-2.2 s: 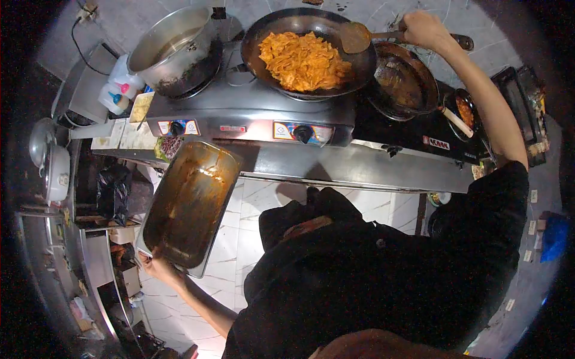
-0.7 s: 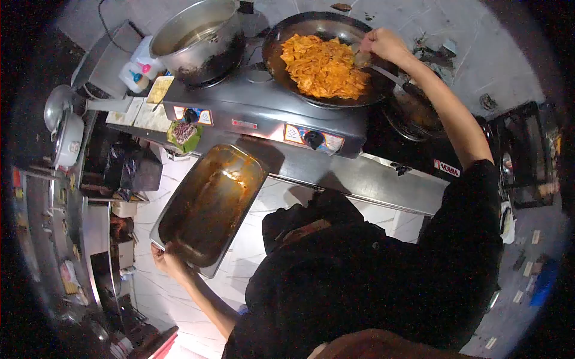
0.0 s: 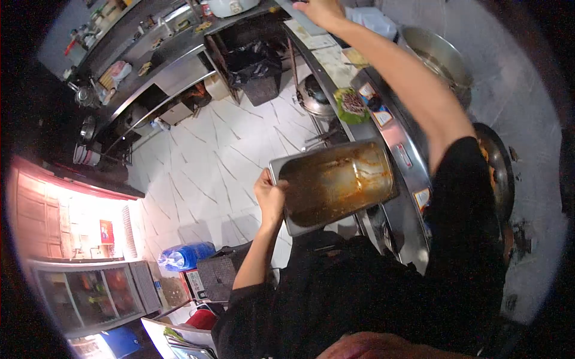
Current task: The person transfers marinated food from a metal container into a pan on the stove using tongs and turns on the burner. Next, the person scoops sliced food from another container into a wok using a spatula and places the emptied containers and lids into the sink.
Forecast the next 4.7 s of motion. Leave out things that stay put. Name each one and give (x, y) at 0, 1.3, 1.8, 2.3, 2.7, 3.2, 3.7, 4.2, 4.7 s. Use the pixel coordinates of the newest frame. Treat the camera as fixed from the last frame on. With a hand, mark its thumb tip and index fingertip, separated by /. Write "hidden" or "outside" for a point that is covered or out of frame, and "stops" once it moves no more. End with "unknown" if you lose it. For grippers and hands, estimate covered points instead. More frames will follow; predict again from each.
sauce-stained rectangular steel container: (334, 184) (332, 166) (336, 165) (352, 169) (364, 165) (376, 139) (366, 51) (378, 44) (405, 80)
long-handled metal spatula: hidden (503, 236) (520, 247) (505, 243) hidden hidden hidden hidden hidden
rectangular steel lid: hidden hidden hidden hidden outside outside outside (296, 357) hidden
left hand: (284, 184)/(280, 182) (262, 159)/(263, 137) (275, 153)/(274, 136) (289, 136)/(293, 119) (333, 83)/(344, 69) (367, 66)/(375, 65) (384, 20)/(403, 22) (407, 18)/(423, 20) (468, 41)/(490, 56)
right hand: (295, 8)/(302, 10) (499, 248)/(499, 256) (531, 258)/(529, 265) (503, 258)/(503, 259) (489, 278)/(509, 255) outside (262, 216)/(252, 248) (257, 298)/(262, 298) (147, 93)/(155, 127)

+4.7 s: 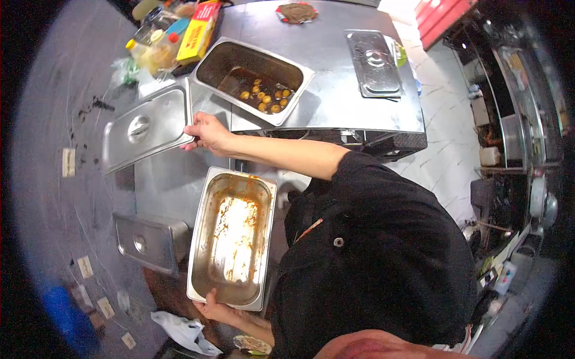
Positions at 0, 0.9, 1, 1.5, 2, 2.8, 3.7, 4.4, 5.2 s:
sauce-stained rectangular steel container: (233, 238) (535, 251) (552, 208) (552, 121) hidden hidden (544, 93) stops
left hand: (211, 292)/(194, 286) (484, 267)/(496, 217) (532, 169)/(528, 142) (541, 85)/(539, 82) unknown

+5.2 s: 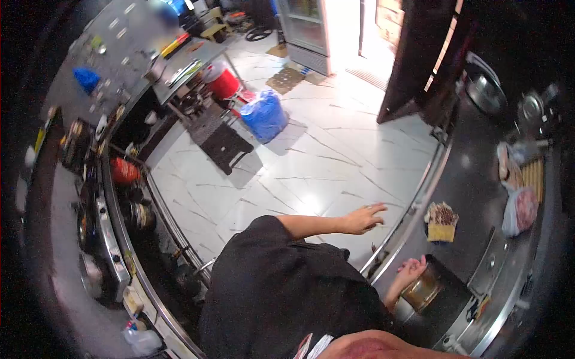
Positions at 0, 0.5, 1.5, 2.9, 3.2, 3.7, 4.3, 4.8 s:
stack of wet steel lids: (186, 73) (186, 73) (186, 73) (173, 69) (172, 80) (186, 133) (294, 204) (505, 289)
left hand: (375, 226)/(382, 222) (211, 183)/(210, 177) (157, 100)/(155, 96) (159, 74)/(162, 76) (163, 76)/(168, 77) (184, 118)/(190, 122) (285, 165)/(297, 175) (327, 155)/(326, 156)
right hand: (412, 260)/(424, 256) (261, 169)/(266, 160) (172, 88)/(176, 87) (165, 76)/(172, 74) (161, 89)/(170, 85) (161, 162)/(174, 161) (240, 232)/(262, 249) (479, 319)/(492, 321)

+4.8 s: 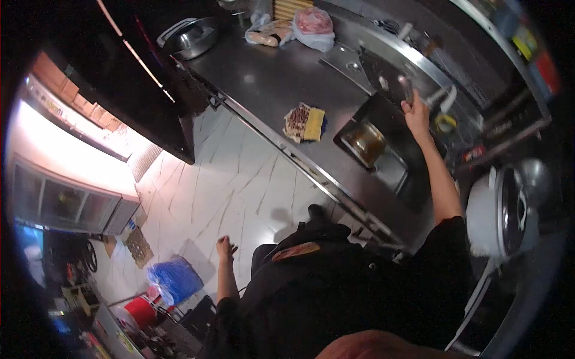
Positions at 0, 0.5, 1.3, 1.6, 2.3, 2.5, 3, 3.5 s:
stack of wet steel lids: (386, 79) (358, 59) (357, 81) hidden hidden hidden hidden hidden
left hand: (227, 236)/(227, 236) (253, 281)/(252, 280) (280, 328)/(281, 326) (294, 355)/(295, 352) outside outside outside outside
right hand: (405, 104)/(410, 90) (377, 75)/(368, 70) (311, 91)/(299, 80) (224, 253)/(203, 255) (183, 355)/(178, 356) outside outside outside

